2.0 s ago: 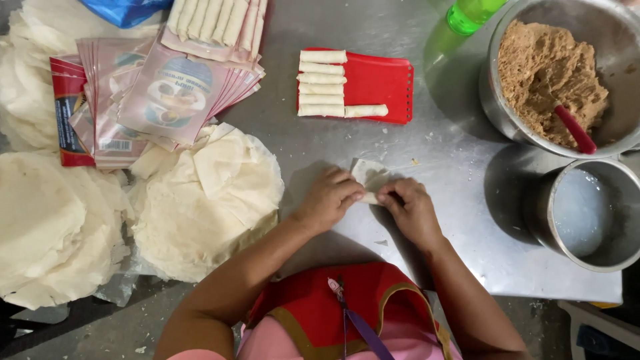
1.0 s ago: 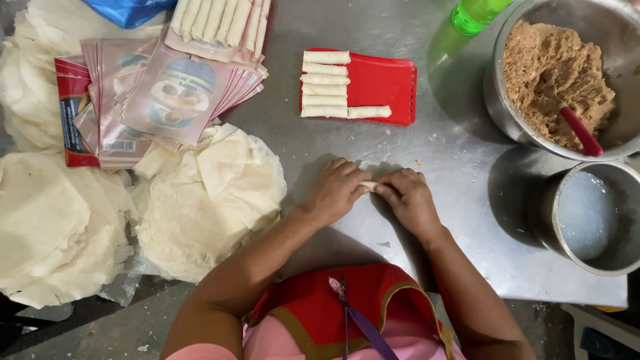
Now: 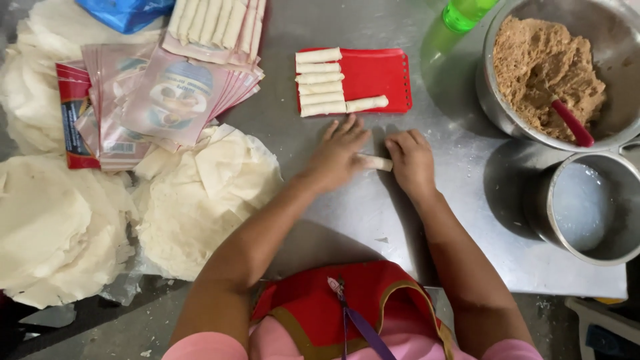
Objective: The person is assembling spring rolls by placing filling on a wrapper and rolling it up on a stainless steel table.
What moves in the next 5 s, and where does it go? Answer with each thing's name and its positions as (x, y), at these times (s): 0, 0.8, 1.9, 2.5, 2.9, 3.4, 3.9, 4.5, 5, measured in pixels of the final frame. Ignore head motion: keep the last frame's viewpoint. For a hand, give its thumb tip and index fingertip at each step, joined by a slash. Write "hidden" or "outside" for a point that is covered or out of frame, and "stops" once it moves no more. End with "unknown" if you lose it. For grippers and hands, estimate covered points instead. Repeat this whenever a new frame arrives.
white spring roll: (375, 163) (382, 91) (366, 106) (360, 107) (390, 94) (363, 105) (355, 64) stops
red plastic tray: (357, 81) (357, 81) (360, 89) (362, 90) (362, 90) (362, 90) (357, 87) (374, 58) (374, 58)
thin spring roll wrapper: hidden hidden hidden hidden hidden hidden (233, 144) (328, 176) (413, 153)
left hand: (369, 162)/(370, 132) (343, 119)/(357, 91) (319, 115)/(323, 101) (323, 108)/(328, 99) (355, 115)/(358, 105) (333, 86)/(344, 75) (288, 172)/(274, 145) (285, 148)/(303, 141) (376, 176)/(381, 176)
right hand: (387, 143)/(389, 142) (398, 101)/(396, 89) (368, 125)/(375, 104) (371, 111)/(371, 102) (402, 101)/(403, 95) (371, 123)/(379, 99) (396, 121)/(411, 95) (353, 172)/(353, 171) (425, 187)/(429, 183)

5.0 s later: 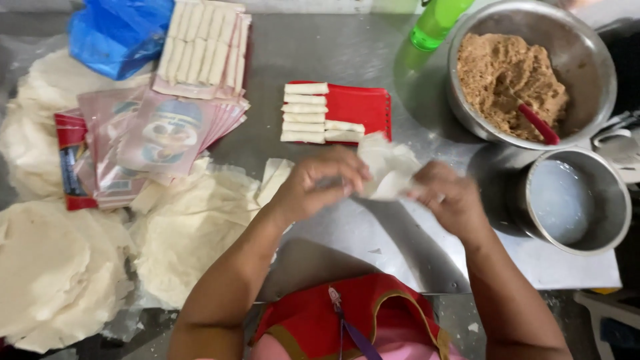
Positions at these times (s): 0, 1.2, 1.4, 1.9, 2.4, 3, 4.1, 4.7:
red-handled fork: (532, 117) (527, 104) (529, 113) (415, 205) (399, 209) (402, 197) (421, 188) (555, 98)
left hand: (357, 191)/(362, 191) (362, 181)/(360, 157) (361, 171)/(357, 155) (342, 180)/(352, 157) (348, 203)/(349, 168) (345, 204)/(348, 169) (323, 142)/(322, 124) (363, 237)/(369, 228)
right hand: (408, 197)/(411, 193) (543, 107)/(529, 101) (537, 115)/(534, 119) (432, 212)/(414, 201) (413, 213)/(398, 205) (414, 210)/(406, 198) (436, 204)/(428, 186) (563, 112)/(571, 92)

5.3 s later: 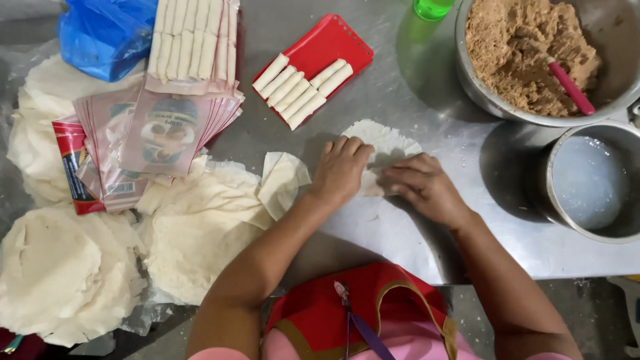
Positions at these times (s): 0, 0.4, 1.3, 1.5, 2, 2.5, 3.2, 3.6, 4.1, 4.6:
thin spring roll wrapper: (378, 160) (374, 166) (373, 180) (371, 177) (366, 174) (357, 175) (368, 176) (365, 177) (359, 176) (366, 172)
left hand: (367, 164)/(369, 162) (372, 202)/(375, 199) (375, 211)/(383, 206) (377, 224)/(390, 196) (381, 205)/(385, 200) (341, 219)/(347, 197) (358, 205)/(372, 189) (356, 209)/(371, 196) (360, 212)/(370, 184) (366, 181)/(369, 179)
right hand: (388, 188)/(386, 174) (384, 204)/(386, 198) (394, 213)/(393, 206) (394, 206)/(396, 197) (393, 209)/(397, 198) (380, 204)/(381, 194) (529, 212)/(563, 206) (390, 201)/(390, 169) (376, 178)/(379, 150) (377, 187)/(389, 173)

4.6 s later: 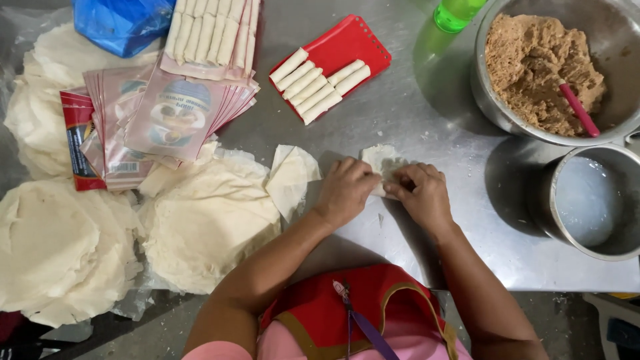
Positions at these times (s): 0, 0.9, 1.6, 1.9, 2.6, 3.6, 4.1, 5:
white spring roll: (346, 72) (346, 72) (346, 72) (346, 72) (346, 72) (346, 72) (346, 72) (361, 88)
red plastic tray: (331, 68) (331, 68) (331, 68) (331, 68) (333, 67) (344, 95) stops
thin spring roll wrapper: (381, 173) (386, 171) (386, 166) (389, 161) (385, 145) (346, 85) (351, 89) (371, 76)
left hand: (375, 183)/(378, 181) (375, 177)/(379, 174) (375, 166)/(375, 168) (384, 184)/(384, 163) (340, 112)/(326, 69) (307, 116)/(286, 59) (324, 134)/(326, 115) (344, 102)/(345, 95)
right hand: (384, 190)/(397, 177) (389, 172)/(396, 168) (388, 168)/(390, 164) (389, 163)/(390, 166) (385, 159)/(386, 142) (368, 101)/(355, 83) (376, 105)/(373, 93) (380, 94)/(382, 90)

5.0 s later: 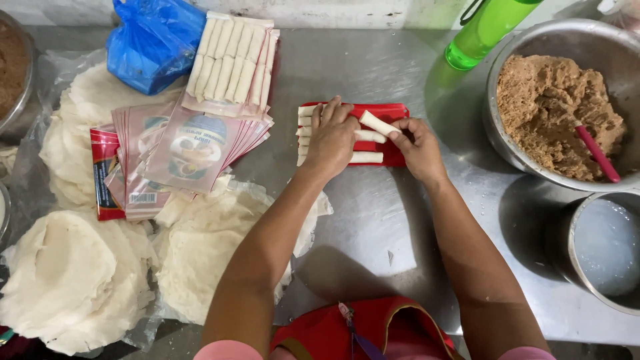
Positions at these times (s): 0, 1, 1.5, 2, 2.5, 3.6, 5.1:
white spring roll: (370, 136) (355, 139) stops
thin spring roll wrapper: (380, 125) (360, 136) (353, 126) stops
thin spring roll wrapper: (313, 215) (313, 215) (311, 211) (328, 210) (387, 227) (389, 204) (389, 204)
red-handled fork: (588, 141) (588, 141) (588, 141) (588, 141) (588, 141) (575, 126) (416, 228)
left hand: (355, 138)/(356, 132) (287, 121)/(293, 106) (328, 217)/(321, 186) (295, 179)/(308, 171) (338, 220)/(335, 220) (361, 250)/(365, 249) (368, 249)/(365, 254)
right hand: (391, 132)/(392, 127) (380, 135)/(377, 130) (363, 179)/(358, 159) (344, 197)/(345, 193) (432, 192)/(425, 199) (597, 155)/(578, 124) (438, 239)/(429, 230)

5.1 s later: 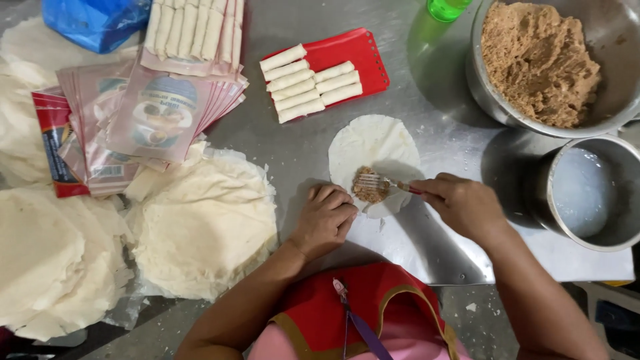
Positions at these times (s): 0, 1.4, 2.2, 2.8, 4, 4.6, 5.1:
red-handled fork: (402, 186) (592, 109) stops
left hand: (355, 210)/(352, 216) (363, 173)/(363, 175) (362, 187)/(372, 184) (373, 198)/(384, 195) (368, 208)/(375, 180) (369, 214)/(373, 185) (370, 213)/(376, 181)
right hand: (424, 195)/(415, 187) (408, 187)/(408, 164) (386, 194)/(389, 182) (391, 199)/(402, 190) (526, 222)/(551, 222) (377, 186)/(377, 153) (366, 164)/(366, 137)

